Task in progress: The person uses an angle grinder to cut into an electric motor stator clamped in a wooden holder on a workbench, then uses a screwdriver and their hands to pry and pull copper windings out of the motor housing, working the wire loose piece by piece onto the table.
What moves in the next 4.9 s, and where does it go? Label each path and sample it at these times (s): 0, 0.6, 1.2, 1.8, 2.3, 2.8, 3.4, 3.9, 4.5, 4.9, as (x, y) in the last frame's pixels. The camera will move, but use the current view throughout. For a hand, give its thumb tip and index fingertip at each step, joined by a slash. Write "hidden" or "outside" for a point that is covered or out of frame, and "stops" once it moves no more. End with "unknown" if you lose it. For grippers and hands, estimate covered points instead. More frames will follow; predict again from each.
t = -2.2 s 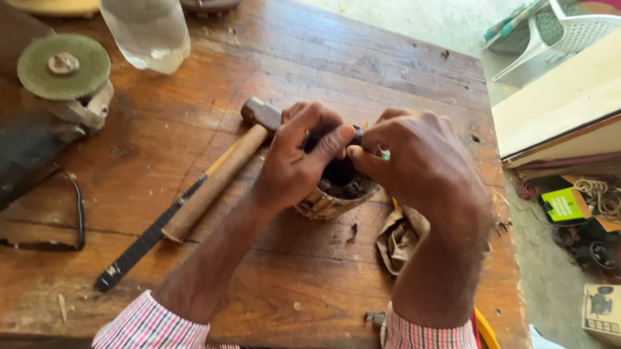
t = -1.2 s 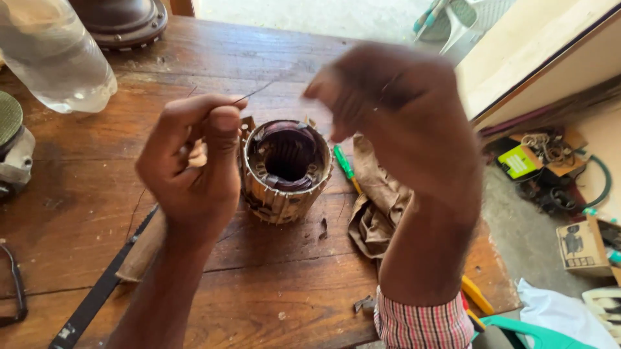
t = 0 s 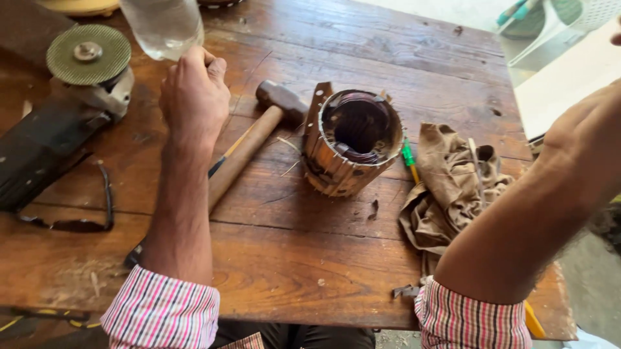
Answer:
thin copper wire strand: hidden hidden (358, 40) (224, 110) (216, 133) (220, 121) (226, 99) stops
left hand: (222, 58)/(214, 66) (242, 17)/(251, 20) (320, 70)/(331, 66) (217, 39)/(222, 49) (208, 104)/(196, 100) (247, 33)/(252, 47) (348, 155)/(337, 151) (352, 136)/(350, 139) (356, 126)/(358, 135) (362, 119)/(364, 135)
right hand: (573, 37)/(549, 45) (449, 34)/(432, 39) (402, 3)/(391, 26) (583, 37)/(546, 50) (573, 36)/(534, 46) (575, 31)/(531, 42) (495, 17)/(478, 25) (378, 141)/(371, 127) (359, 150)/(368, 131) (357, 145)/(354, 102)

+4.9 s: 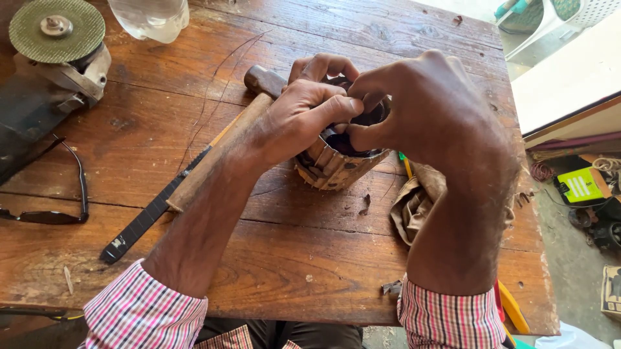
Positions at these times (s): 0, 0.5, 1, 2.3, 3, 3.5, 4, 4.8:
thin copper wire strand: hidden hidden hidden hidden hidden (356, 84) (319, 45) (428, 108)
left hand: (355, 108)/(357, 126) (342, 140)/(335, 134) (334, 176)/(325, 139) (337, 134)/(337, 131) (338, 105)/(335, 114) (329, 81)/(339, 87) (331, 97)/(316, 13) (389, 142)/(402, 119)
right hand: (349, 136)/(346, 91) (356, 146)/(360, 99) (334, 132)/(355, 73) (355, 111)/(347, 75) (362, 107)/(344, 85) (356, 92)/(367, 87) (335, 54)/(338, 73) (535, 12)/(543, 14)

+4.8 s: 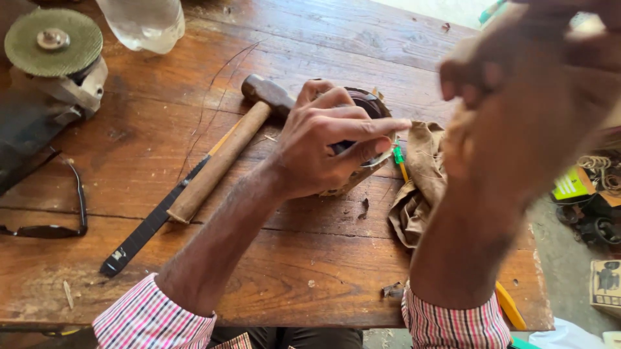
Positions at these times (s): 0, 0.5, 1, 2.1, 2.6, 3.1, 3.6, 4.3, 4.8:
thin copper wire strand: (425, 116) (455, 73) (456, 54) (181, 129) (188, 131) (196, 134) (196, 134) (196, 134) hidden
thin copper wire strand: hidden hidden hidden hidden hidden hidden (396, 143) (460, 110) (349, 34)
left hand: (386, 149)/(399, 126) (366, 108)/(378, 95) (332, 82)/(337, 75) (173, 125)/(173, 129) (310, 125)/(302, 102) (339, 150)/(344, 143) (352, 142)/(341, 139) (433, 107)/(444, 101) (331, 6)/(332, 3)
right hand: (523, 26)/(530, 28) (567, 68)/(564, 75) (563, 27)/(553, 40) (553, 22)/(527, 43) (417, 61)/(412, 61) (402, 130)/(397, 122) (431, 136)/(424, 158) (501, 109)/(477, 109) (490, 96)/(487, 102)

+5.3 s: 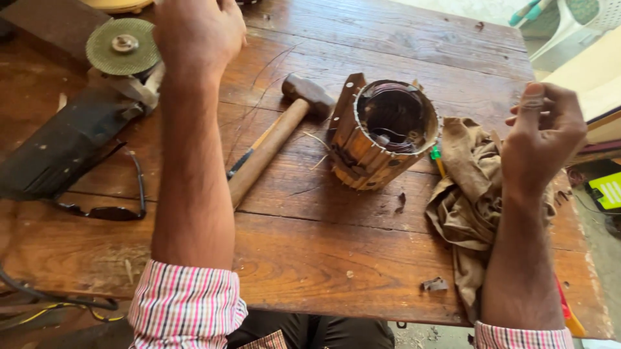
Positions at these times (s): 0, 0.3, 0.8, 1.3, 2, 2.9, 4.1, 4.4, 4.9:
thin copper wire strand: (243, 47) (241, 82) (255, 79) (274, 103) hidden (218, 156) stops
left hand: outside/(217, 4) (234, 63)/(238, 59) (257, 78)/(249, 72) (276, 96)/(272, 86) (304, 69)/(297, 64) (392, 127)/(383, 119) (407, 118)/(405, 97) (413, 119)/(407, 104) (411, 114)/(409, 98)
right hand: (532, 88)/(527, 92) (531, 93)/(540, 83) (525, 92)/(535, 83) (518, 89)/(532, 79) (514, 94)/(524, 81) (418, 128)/(422, 109) (413, 130)/(409, 133) (414, 129)/(409, 134) (420, 126)/(411, 138)

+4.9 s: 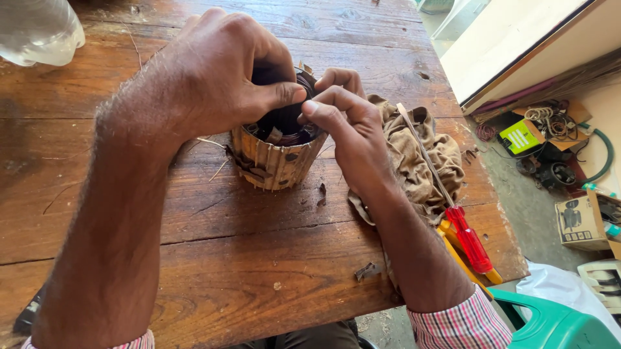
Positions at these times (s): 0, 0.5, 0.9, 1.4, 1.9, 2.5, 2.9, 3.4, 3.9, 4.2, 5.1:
thin copper wire strand: hidden (315, 88) (311, 82) (318, 80) (322, 76) (326, 67) (323, 57) (342, 72) (359, 72) (352, 76) (378, 56)
left hand: (296, 97)/(293, 80) (301, 96)/(294, 79) (292, 85)/(295, 71) (290, 82)/(292, 72) (292, 82)/(290, 69) (294, 82)/(290, 66) (294, 80)/(289, 66) (289, 96)/(288, 79) (294, 96)/(288, 89) (295, 91)/(290, 82) (323, 71)/(320, 67)
right hand: (309, 109)/(307, 123) (328, 103)/(328, 113) (310, 108)/(311, 124) (305, 114)/(314, 127) (308, 113)/(314, 125) (313, 109)/(315, 123) (328, 96)/(333, 117) (401, 57)/(394, 71) (432, 49)/(424, 66) (462, 47)/(442, 53) (288, 122)/(288, 97)

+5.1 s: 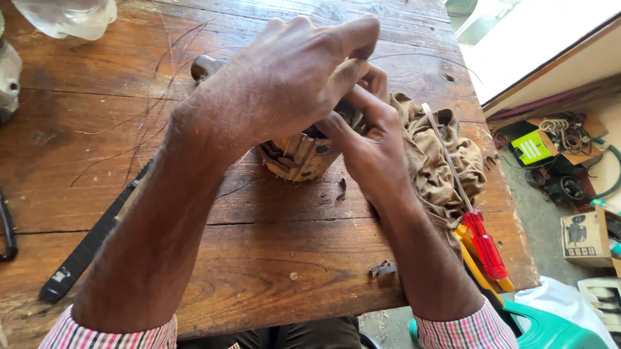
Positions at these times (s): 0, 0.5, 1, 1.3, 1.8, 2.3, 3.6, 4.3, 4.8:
thin copper wire strand: (417, 55) (399, 71) (361, 80) (413, 60) (341, 87) (127, 85) (170, 78) (144, 100) (144, 100)
left hand: (360, 67)/(355, 62) (368, 85)/(359, 72) (332, 99)/(332, 85) (380, 85)/(373, 84) (313, 91)/(308, 88) (151, 66)/(152, 70) (188, 83)/(166, 63) (191, 57)/(173, 48) (319, 123)/(310, 115)
right hand: (319, 115)/(318, 90) (345, 102)/(338, 80) (388, 78)/(386, 71) (456, 55)/(448, 52) (480, 61)/(475, 58) (473, 67)/(463, 70) (474, 67)/(460, 70) (470, 67)/(457, 71) (416, 70)/(421, 64)

